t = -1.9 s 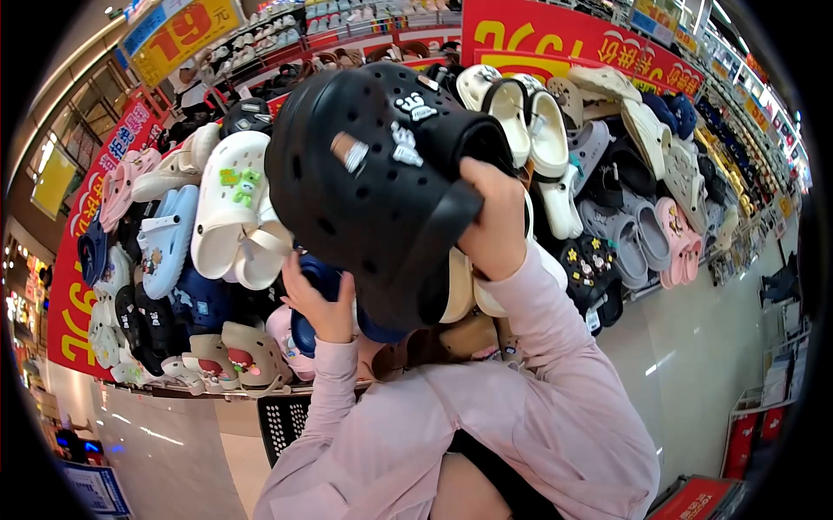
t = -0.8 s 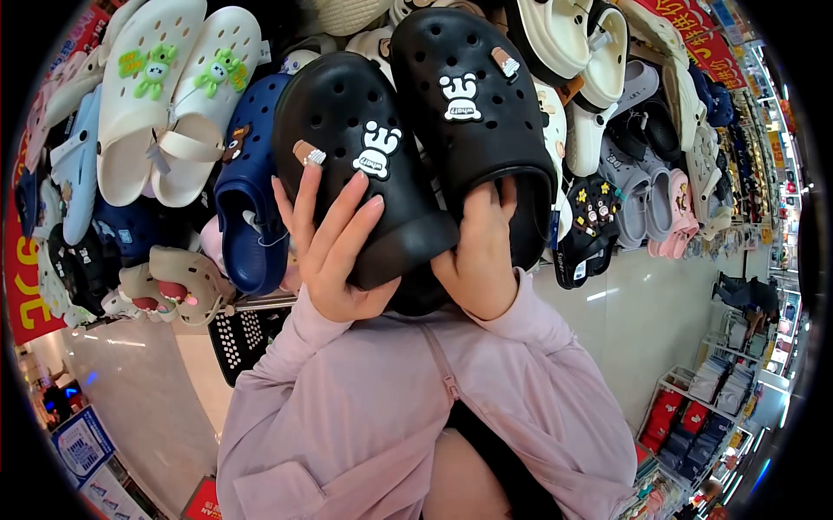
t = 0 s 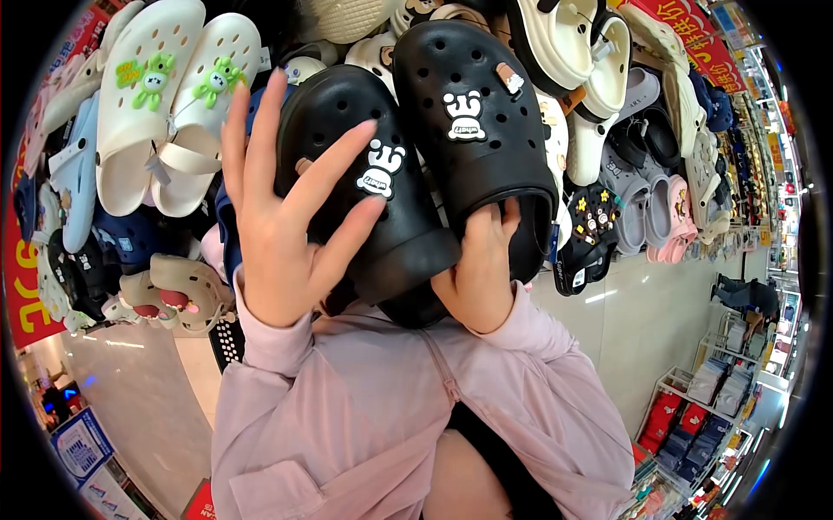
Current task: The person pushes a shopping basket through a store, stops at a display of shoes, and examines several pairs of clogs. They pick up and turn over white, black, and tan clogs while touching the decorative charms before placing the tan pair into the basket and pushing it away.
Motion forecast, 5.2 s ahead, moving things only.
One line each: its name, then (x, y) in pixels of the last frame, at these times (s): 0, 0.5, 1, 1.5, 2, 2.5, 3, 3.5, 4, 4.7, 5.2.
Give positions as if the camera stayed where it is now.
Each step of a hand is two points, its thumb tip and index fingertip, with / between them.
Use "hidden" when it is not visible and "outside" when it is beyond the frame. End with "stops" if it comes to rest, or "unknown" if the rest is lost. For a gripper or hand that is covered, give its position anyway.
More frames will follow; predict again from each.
pair of black clogs with bear and drink charms: (419, 166) (421, 166) (429, 170) (456, 165) (452, 166) (419, 171) (423, 173) (423, 171) (417, 170) (491, 76) (450, 175)
left hand: (366, 195)/(363, 131) (386, 182)/(367, 140) (417, 155)/(436, 66) (457, 128)/(441, 98) (463, 123)/(432, 99) (471, 38)/(508, 13) (492, 76)/(511, 75) (491, 60)/(521, 65) (285, 199)/(290, 141) (237, 191)/(202, 122) (406, 121)/(417, 3)
right hand: (426, 254)/(456, 180) (423, 247)/(455, 184) (429, 242)/(462, 177) (431, 243)/(461, 180) (432, 243)/(462, 181) (440, 245)/(464, 178) (433, 242)/(460, 183) (436, 243)/(460, 174) (426, 240)/(465, 178) (563, 145)/(570, 65) (438, 72)/(406, 82)

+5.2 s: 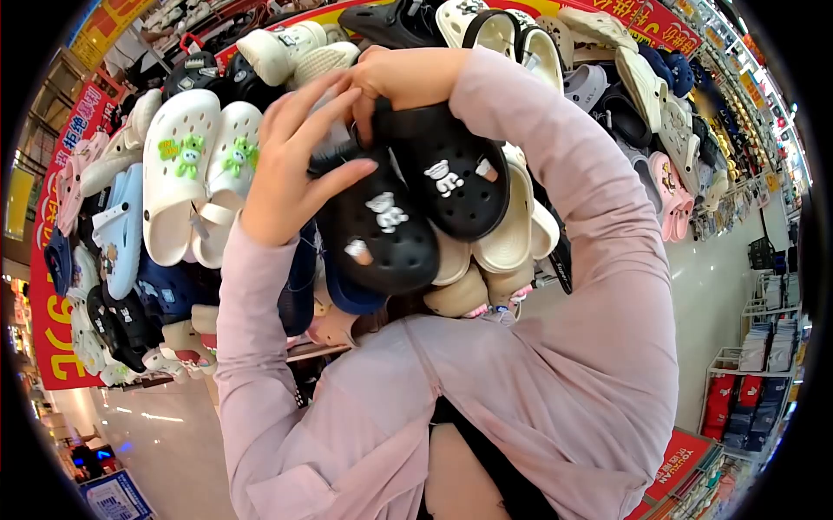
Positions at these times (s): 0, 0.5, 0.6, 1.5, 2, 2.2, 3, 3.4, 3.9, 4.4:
pair of black clogs with bear and drink charms: (414, 195) (397, 192) (402, 189) (401, 195) (395, 201) (396, 198) (396, 193) stops
left hand: (365, 160)/(350, 87) (363, 176)/(339, 150) (373, 185)/(343, 153) (373, 204)/(340, 177) (333, 263)/(299, 204) (332, 269)/(312, 235) (329, 270)/(314, 239) (332, 270)/(314, 238) stops
right hand: (387, 124)/(368, 136) (416, 129)/(405, 94) (412, 142)/(416, 118) (400, 175)/(389, 114) (369, 168)/(368, 146) (370, 164)/(369, 144) (428, 149)/(424, 100) (469, 202)/(485, 183) (464, 206)/(483, 189) (457, 210)/(479, 190)

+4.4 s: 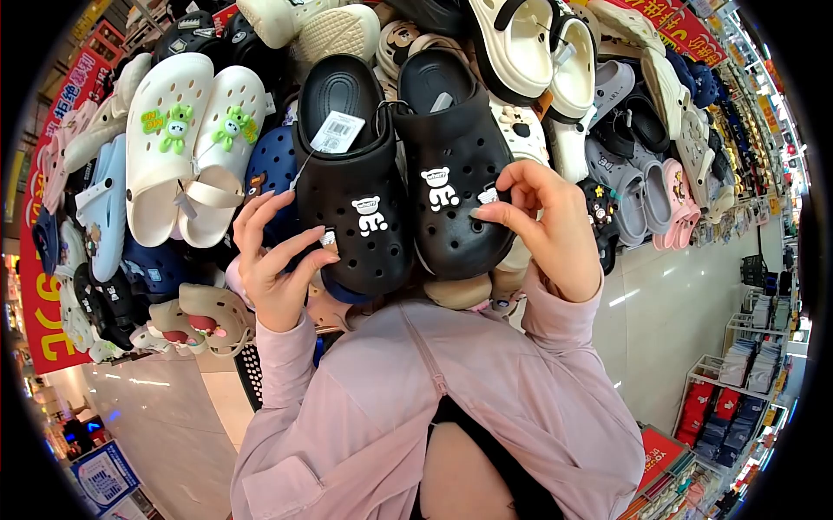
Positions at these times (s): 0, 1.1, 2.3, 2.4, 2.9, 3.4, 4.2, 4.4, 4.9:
pair of black clogs with bear and drink charms: (406, 175) (404, 175) (403, 177) (398, 176) (398, 176) (398, 176) (398, 176) (398, 176) (389, 171)
left hand: (338, 260)/(318, 228) (330, 245)/(309, 246) (329, 243)/(302, 227) (347, 244)/(317, 207) (367, 221)/(343, 194) (359, 222)/(338, 190) (335, 222)/(305, 183) (283, 231)/(252, 204) (264, 239)/(236, 223)
right hand: (480, 212)/(505, 191) (482, 203)/(503, 188) (479, 198)/(498, 163) (460, 204)/(470, 152) (442, 197)/(441, 155) (448, 185)/(439, 156) (424, 136)/(436, 45) (354, 163)/(347, 104) (346, 147)/(387, 105)

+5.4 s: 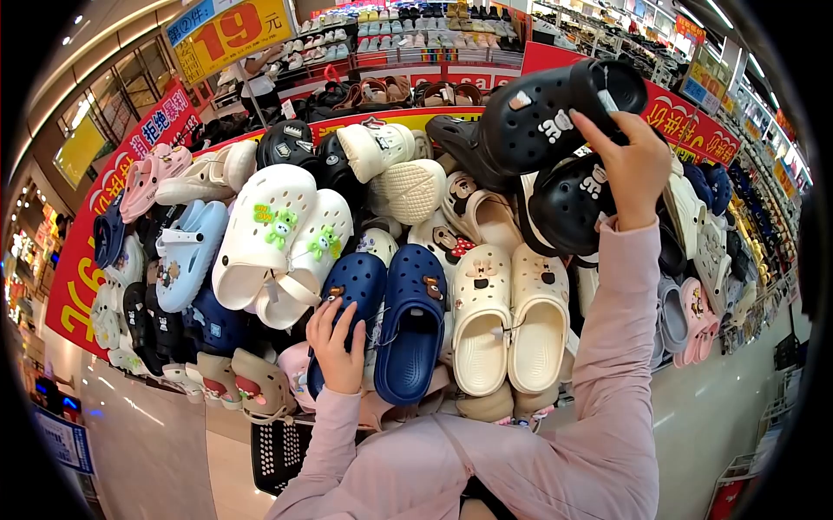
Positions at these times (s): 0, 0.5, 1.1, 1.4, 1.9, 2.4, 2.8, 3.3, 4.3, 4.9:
pair of black clogs with bear and drink charms: (566, 153) (543, 181) (456, 201) (460, 201) stops
pair of white clogs with green charms: (280, 244) (280, 244) (280, 244) (280, 244) (280, 244) (275, 247) (293, 233) (298, 215) (415, 139) (599, 150)
black shopping basket with blue handle: (281, 455) (281, 455) (281, 455) (281, 455) (298, 486) (265, 475) (248, 461) (243, 451) (224, 435) (224, 435)
left hand: (361, 325)/(353, 307) (358, 322)/(350, 309) (304, 467)/(284, 461) (275, 516)/(261, 512) (339, 476)/(324, 478) (306, 471)/(299, 476) (267, 463)/(261, 468) (256, 460)/(250, 464) (236, 386)/(237, 365) (266, 342)/(253, 318)
right hand: (580, 119)/(607, 119) (528, 161)/(561, 164) (446, 213)/(469, 194) (460, 223)/(468, 188) (284, 415)/(273, 387) (255, 332)/(255, 313) (247, 312)/(267, 253) (239, 265)/(232, 215) (394, 184)/(431, 95) (588, 135)/(599, 128)

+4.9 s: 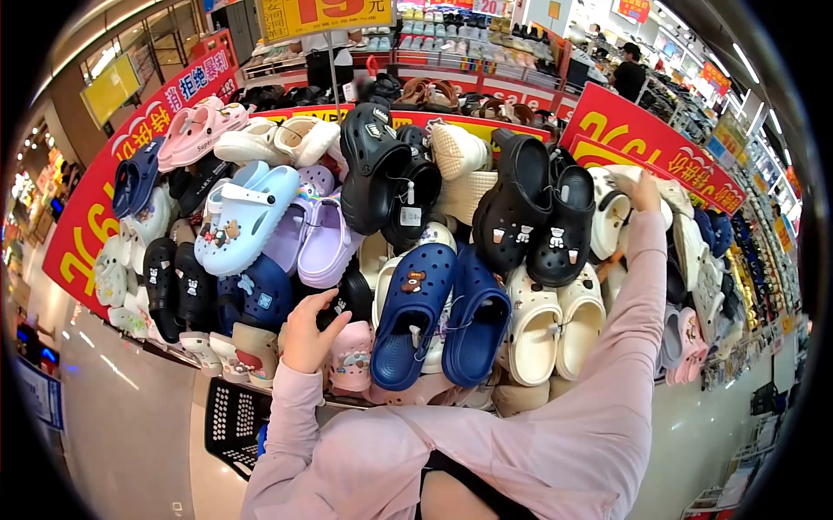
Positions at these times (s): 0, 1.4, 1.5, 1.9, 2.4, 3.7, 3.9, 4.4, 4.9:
pair of black clogs with COOLING badges: (388, 175) (431, 267) (423, 286) (433, 292) stops
left hand: (348, 316)/(334, 291) (351, 325)/(323, 258) (369, 334)/(336, 276) (392, 317)/(349, 256) (399, 324)/(356, 260) (390, 309)/(362, 244) (383, 308)/(361, 246) (378, 304)/(361, 249) (380, 306)/(363, 242)
right hand: (630, 175)/(638, 171) (468, 341)/(532, 272) (472, 342)/(511, 289) (471, 345)/(484, 310) (478, 349)/(495, 307) (480, 344)/(498, 307) stops

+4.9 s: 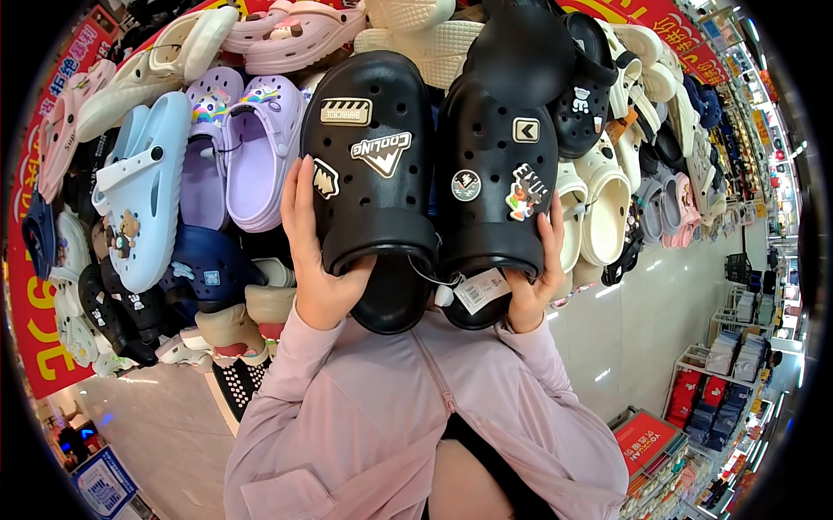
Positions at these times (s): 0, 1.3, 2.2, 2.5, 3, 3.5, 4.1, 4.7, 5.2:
left hand: (363, 244)/(307, 160) (348, 242)/(315, 161) (342, 246)/(310, 177) (340, 248)/(314, 188) (342, 252)/(306, 188) (346, 250)/(310, 152) (323, 160)/(284, 86) (348, 111)/(315, 127) (320, 145)/(349, 90)

